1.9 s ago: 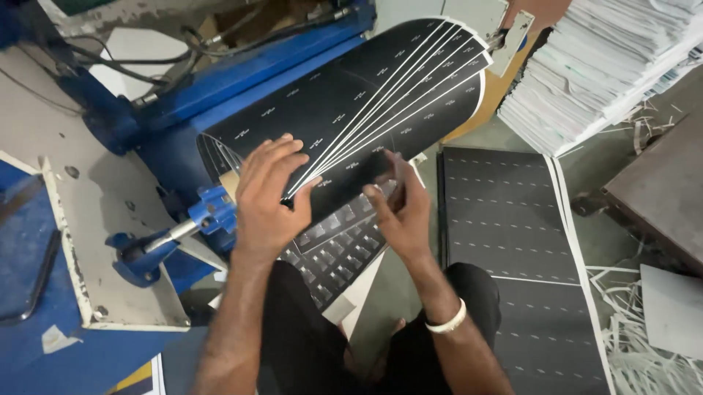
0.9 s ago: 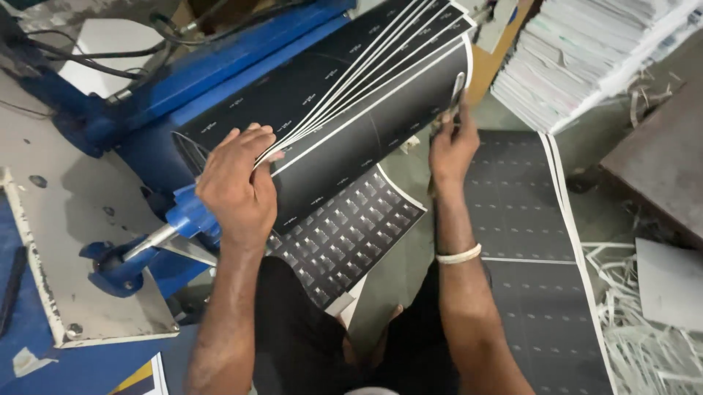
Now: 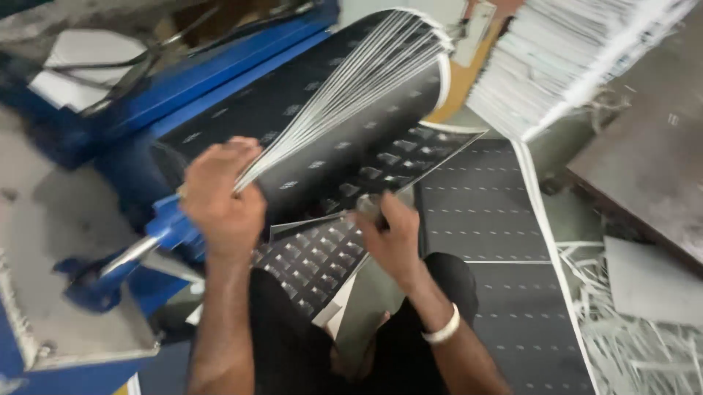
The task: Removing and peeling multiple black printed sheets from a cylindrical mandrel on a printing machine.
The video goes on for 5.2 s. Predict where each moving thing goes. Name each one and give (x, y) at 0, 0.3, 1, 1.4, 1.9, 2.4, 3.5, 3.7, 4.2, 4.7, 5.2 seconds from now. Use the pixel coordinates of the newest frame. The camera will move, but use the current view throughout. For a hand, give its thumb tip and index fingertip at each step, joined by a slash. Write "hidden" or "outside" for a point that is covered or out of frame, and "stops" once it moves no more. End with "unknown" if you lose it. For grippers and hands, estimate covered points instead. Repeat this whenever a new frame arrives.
black printed roll on mandrel: (324, 134) (322, 117) (330, 132) (322, 125) (343, 127) (339, 133) (338, 130) (345, 140) (332, 127) (340, 145) (342, 134)
bundle of black printed sheets: (308, 99) (294, 58) (308, 93) (309, 102) (320, 84) (316, 93) (320, 88) (322, 96) (313, 86) (328, 91) (324, 93)
slim metal knife: (371, 212) (527, 320) (449, 87) (334, 185) (516, 293) (461, 98) (491, 264) (436, 165) (410, 115) (402, 253) (433, 181)
left hand: (243, 165)/(251, 147) (198, 114)/(202, 104) (260, 169)/(272, 150) (265, 178)/(271, 155) (256, 130)/(264, 116) (260, 159)/(275, 143) (265, 141)/(274, 129) (270, 152)/(278, 135) (261, 162)/(270, 136) (237, 135)/(244, 116) (273, 154)/(284, 135)
right hand: (353, 213)/(367, 203) (471, 260)/(478, 261) (438, 102)/(453, 72) (332, 202)/(336, 169) (480, 255)/(489, 251) (448, 108)/(465, 86) (465, 235)/(476, 234) (430, 172)/(448, 155) (399, 133)/(414, 98) (380, 238)/(404, 229) (429, 187)/(447, 168)

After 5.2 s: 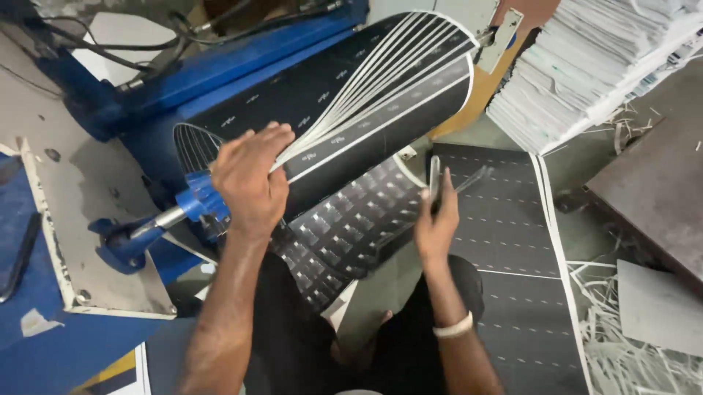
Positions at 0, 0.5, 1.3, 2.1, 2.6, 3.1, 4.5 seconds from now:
black printed roll on mandrel: (346, 132) (336, 125) (345, 112) (327, 109) (302, 126) (283, 118) (331, 133)
bundle of black printed sheets: (330, 90) (318, 90) (338, 53) (314, 74) (223, 87) (211, 128) (314, 98)
slim metal knife: (435, 184) (404, 128) (568, 351) (308, 196) hidden hidden (457, 102)
left hand: (275, 148)/(287, 130) (267, 160)/(280, 132) (255, 98)/(262, 86) (271, 153)/(281, 126) (231, 70)/(229, 52) (307, 109)/(311, 109) (263, 168)/(276, 142)
right hand: (431, 190)/(449, 171) (401, 147)/(408, 116) (480, 249)/(488, 253) (328, 199)/(325, 170) unknown

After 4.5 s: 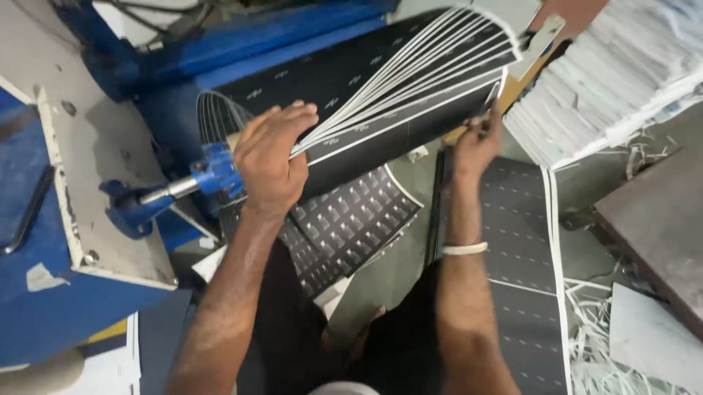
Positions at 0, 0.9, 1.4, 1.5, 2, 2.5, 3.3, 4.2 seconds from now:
black printed roll on mandrel: (368, 115) (383, 100) (387, 118) (382, 115) (402, 104) (394, 117) (377, 117) (381, 102)
bundle of black printed sheets: (357, 77) (366, 31) (375, 60) (370, 60) (393, 75) (398, 43) (371, 68) (381, 32)
slim metal knife: (489, 106) (483, 124) (480, 134) (489, 111) (373, 180) (431, 138) (500, 89) hidden
left hand: (293, 141)/(311, 117) (271, 35)/(267, 27) (304, 106)/(311, 89) (300, 117)/(312, 98) (350, 165)/(342, 133) (286, 34)/(282, 22) (296, 129)/(311, 108) (293, 67)/(296, 57)
right hand: (478, 120)/(499, 96) (503, 267)/(508, 268) (470, 146)/(489, 125) (480, 119)/(498, 99) (356, 184)/(362, 155) (499, 267)/(509, 273) (489, 103)/(510, 78) unknown

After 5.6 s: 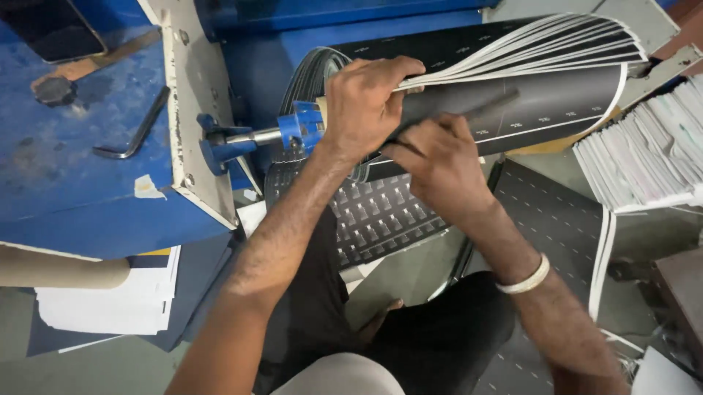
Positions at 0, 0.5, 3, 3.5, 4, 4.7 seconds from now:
black printed roll on mandrel: (472, 104) (477, 109) (404, 121) (404, 121) (404, 121) (457, 109)
bundle of black printed sheets: (472, 53) (478, 47) (569, 343) (602, 338) (556, 326) (556, 326)
slim metal knife: (461, 118) outside hidden hidden hidden (473, 270)
left hand: (404, 79)/(417, 65) (409, 80)/(418, 60) (648, 270)/(646, 253) (613, 182)/(594, 158) (410, 160)/(429, 136) (421, 140)/(398, 57)
right hand: (421, 151)/(396, 147) (655, 127)/(638, 115) outside outside outside (450, 272)/(444, 263)

